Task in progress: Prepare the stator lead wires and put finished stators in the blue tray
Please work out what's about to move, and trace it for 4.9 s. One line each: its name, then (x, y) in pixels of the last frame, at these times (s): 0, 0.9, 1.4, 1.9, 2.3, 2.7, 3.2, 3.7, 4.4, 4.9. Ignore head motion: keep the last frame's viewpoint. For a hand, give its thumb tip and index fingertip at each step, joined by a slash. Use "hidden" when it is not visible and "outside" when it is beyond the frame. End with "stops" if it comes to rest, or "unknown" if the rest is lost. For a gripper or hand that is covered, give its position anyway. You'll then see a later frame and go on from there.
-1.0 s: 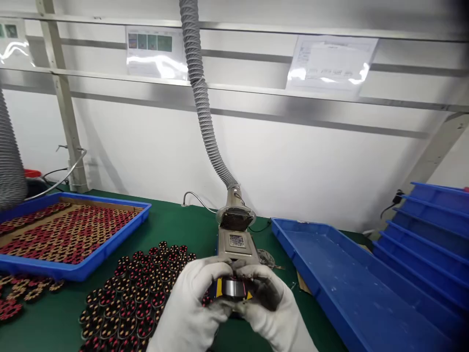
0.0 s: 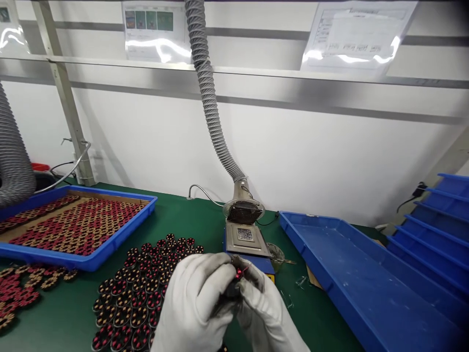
black stator with red windings: (235, 280) (224, 277) (233, 275) (225, 282) (226, 280) (227, 280) (229, 283) (234, 272) (231, 285) (222, 289)
left hand: (224, 287)/(232, 268) (200, 271)/(208, 264) (215, 288)/(221, 260) (199, 273)/(208, 256) (200, 275)/(209, 256) (196, 273)/(205, 261) (192, 270)/(197, 261) (201, 273)/(209, 260) (215, 274)/(213, 256) (209, 263)/(206, 245)
right hand: (240, 281)/(232, 259) (229, 281)/(229, 261) (247, 275)/(234, 262) (235, 281)/(223, 268) (239, 281)/(230, 263) (239, 278)/(228, 264) (243, 284)/(234, 265) (225, 286)/(240, 265) (226, 294)/(238, 293) (221, 300)/(229, 295)

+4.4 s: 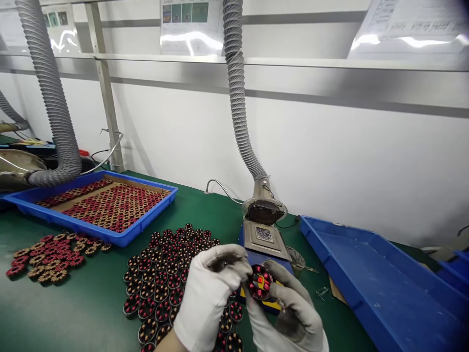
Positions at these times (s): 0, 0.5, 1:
black stator with red windings: (259, 282) (250, 284) (252, 283)
left hand: (243, 268)/(242, 250) (238, 256)/(235, 238) (230, 246)/(226, 234)
right hand: (251, 289)/(267, 290) (245, 294)/(258, 290) (242, 292)/(258, 292)

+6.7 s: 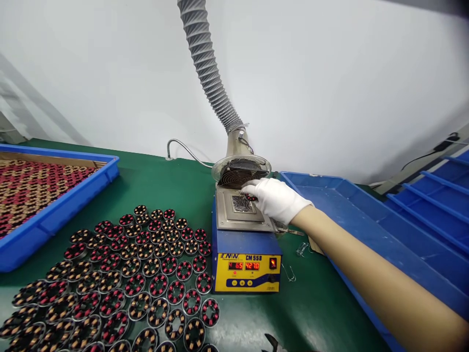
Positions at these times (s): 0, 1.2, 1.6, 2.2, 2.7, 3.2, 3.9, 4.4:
black stator with red windings: (249, 193) (295, 205) outside hidden hidden hidden hidden hidden
right hand: (258, 197)/(241, 193) (280, 216)/(295, 188) unknown

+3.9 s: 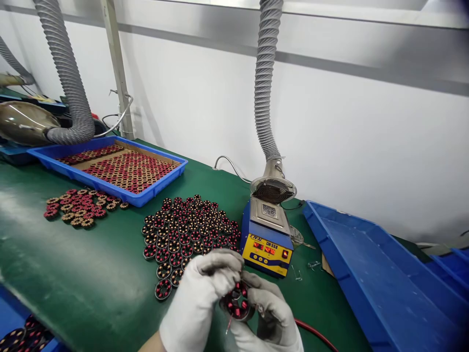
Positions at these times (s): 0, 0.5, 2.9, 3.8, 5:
silver-rimmed stator with red windings: hidden hidden (151, 248) (299, 238) (287, 240)
left hand: (233, 270)/(233, 265) (244, 284)/(249, 278) (144, 268)/(161, 255) (289, 246)/(295, 215) (271, 240)/(286, 231)
right hand: (235, 307)/(250, 296) (236, 308)/(249, 297) (246, 242)/(251, 238) (325, 236)/(317, 226) (292, 244)/(296, 234)

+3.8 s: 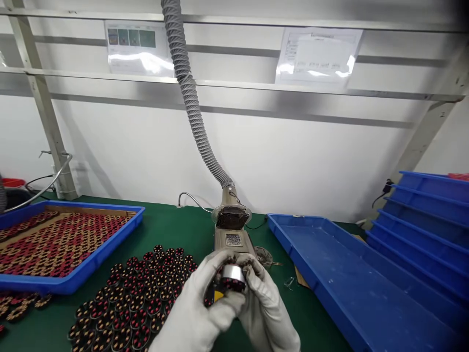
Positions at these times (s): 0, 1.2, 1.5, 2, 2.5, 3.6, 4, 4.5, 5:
silver-rimmed stator with red windings: (233, 278) (222, 286) (217, 283) (218, 275) (209, 277) (207, 287) (216, 274) (215, 288) (217, 291)
left hand: (230, 290)/(227, 252) (209, 291)/(220, 274) (208, 287)/(216, 275) (210, 289)/(218, 267) (200, 284)/(209, 271) (189, 274)/(195, 270) (214, 295)/(213, 262) (179, 268)/(186, 266) (177, 268)/(177, 268)
right hand: (250, 267)/(246, 257) (224, 289)/(229, 275) (250, 264)/(254, 261) (226, 273)/(222, 260) (212, 276)/(212, 260) (223, 278)/(211, 272) (228, 265)/(214, 259) (229, 280)/(214, 272) (230, 285)/(222, 266)

